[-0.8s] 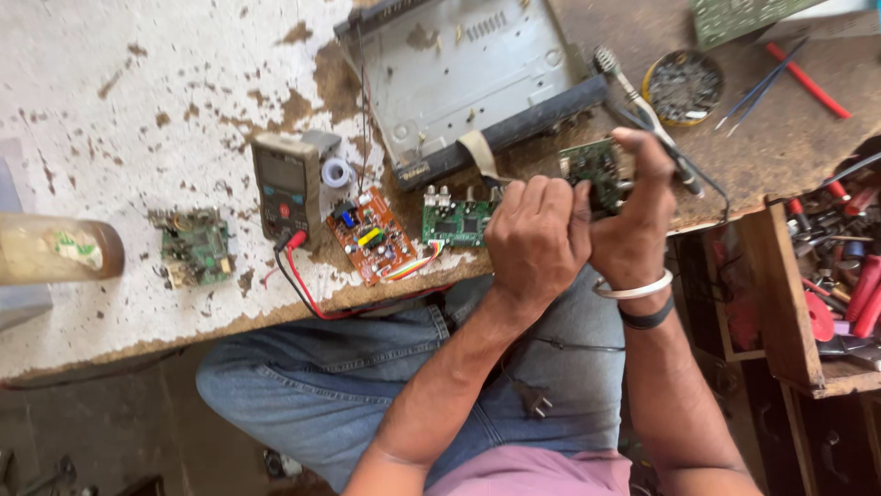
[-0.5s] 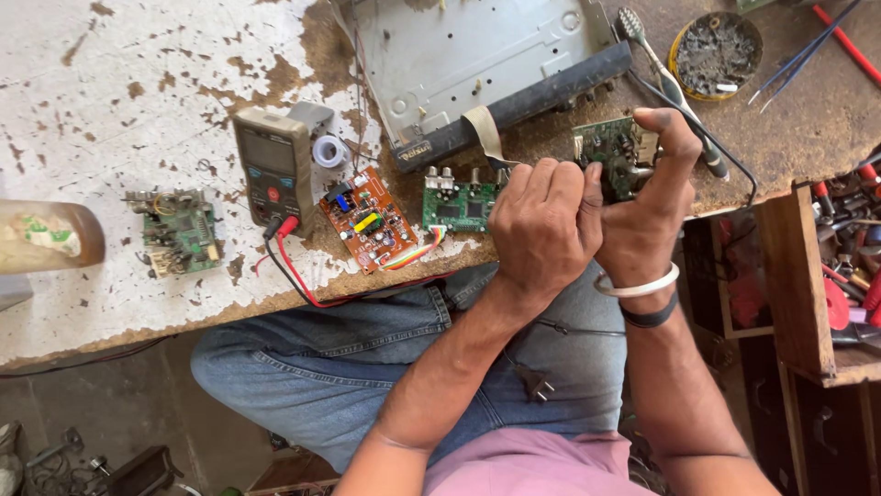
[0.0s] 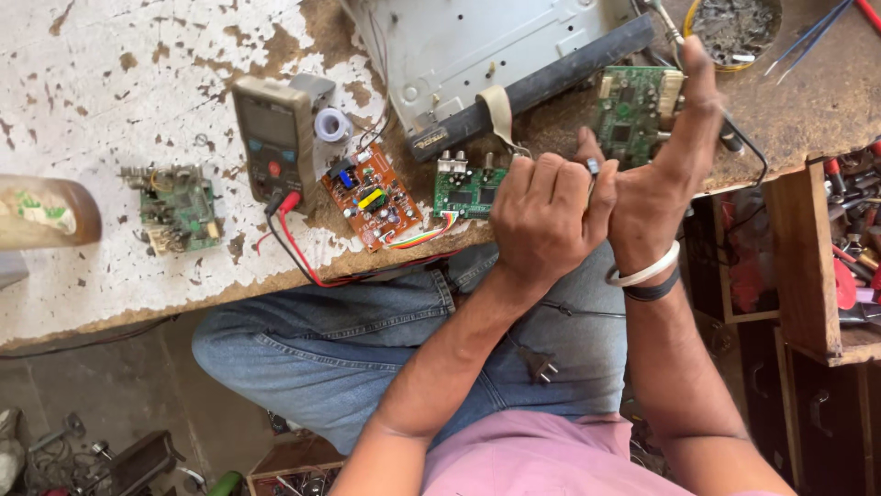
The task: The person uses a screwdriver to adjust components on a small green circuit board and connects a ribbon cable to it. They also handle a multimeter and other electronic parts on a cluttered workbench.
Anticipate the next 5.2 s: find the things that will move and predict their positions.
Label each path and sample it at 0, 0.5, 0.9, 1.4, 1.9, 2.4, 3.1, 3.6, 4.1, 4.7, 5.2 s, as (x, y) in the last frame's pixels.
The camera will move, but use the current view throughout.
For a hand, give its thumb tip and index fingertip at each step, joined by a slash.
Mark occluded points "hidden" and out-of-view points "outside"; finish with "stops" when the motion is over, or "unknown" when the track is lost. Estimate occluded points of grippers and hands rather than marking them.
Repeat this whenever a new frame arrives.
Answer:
green circuit board with metal sockets: (637, 116) (646, 115) (648, 129) (647, 130) (648, 129) (632, 136) stops
beige ribbon cable: (500, 116) (484, 115) (484, 115) (496, 118) (498, 111) (490, 104) (490, 145) (479, 142) (481, 135) stops
small green circuit board with wires: (471, 190) (471, 190) (471, 190) (471, 190) (471, 190) (471, 190) (497, 184) (490, 188) (491, 198) (490, 191) (488, 187)
left hand: (611, 162)/(576, 188) (483, 227)/(464, 207) (484, 220)/(481, 213) (493, 208)/(490, 207) (498, 207)/(494, 203) (529, 156)/(503, 151) (505, 237)/(494, 204) (487, 223)/(497, 200) (484, 217)/(485, 196) (491, 220)/(491, 199) (492, 219)/(512, 183)
right hand: (566, 127)/(694, 62) (592, 139)/(702, 76) (596, 142)/(706, 89) (594, 148)/(698, 96) (595, 147)/(697, 94) (535, 198)/(582, 159) (507, 212)/(511, 191) (500, 224)/(501, 206) (508, 228)/(503, 194) (508, 228)/(506, 188) (508, 224)/(510, 168)

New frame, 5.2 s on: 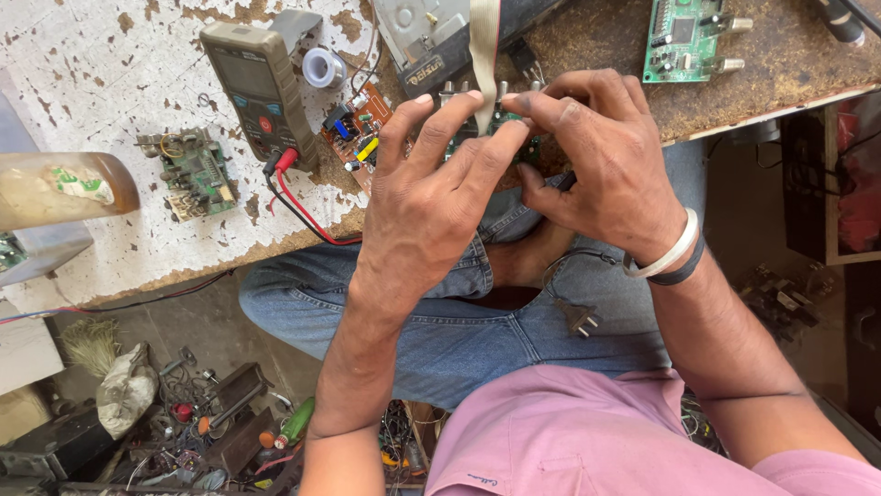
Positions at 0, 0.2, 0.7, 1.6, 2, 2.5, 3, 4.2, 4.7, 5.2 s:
beige ribbon cable: (483, 61) (484, 65) (483, 66) (479, 69) (483, 71) (486, 77) (488, 67) (429, 68) stops
small green circuit board with wires: (493, 127) (493, 126) (494, 123) (493, 123) (491, 125) (494, 127) (494, 120) (472, 125) stops
left hand: (497, 166)/(516, 120) (492, 164)/(512, 113) (484, 158)/(506, 106) (489, 160)/(499, 116) (491, 160)/(497, 121) (492, 165)/(499, 134) (493, 163)/(494, 136) (541, 242)/(540, 230) (541, 235)/(536, 224) (540, 222)/(533, 214)
right hand: (526, 168)/(518, 100) (527, 168)/(516, 96) (528, 165)/(530, 88) (525, 167)/(528, 86) (526, 169)/(526, 88) (527, 165)/(528, 82) (528, 153)/(523, 80) (622, 291)/(602, 268) (558, 318)/(545, 296) unknown

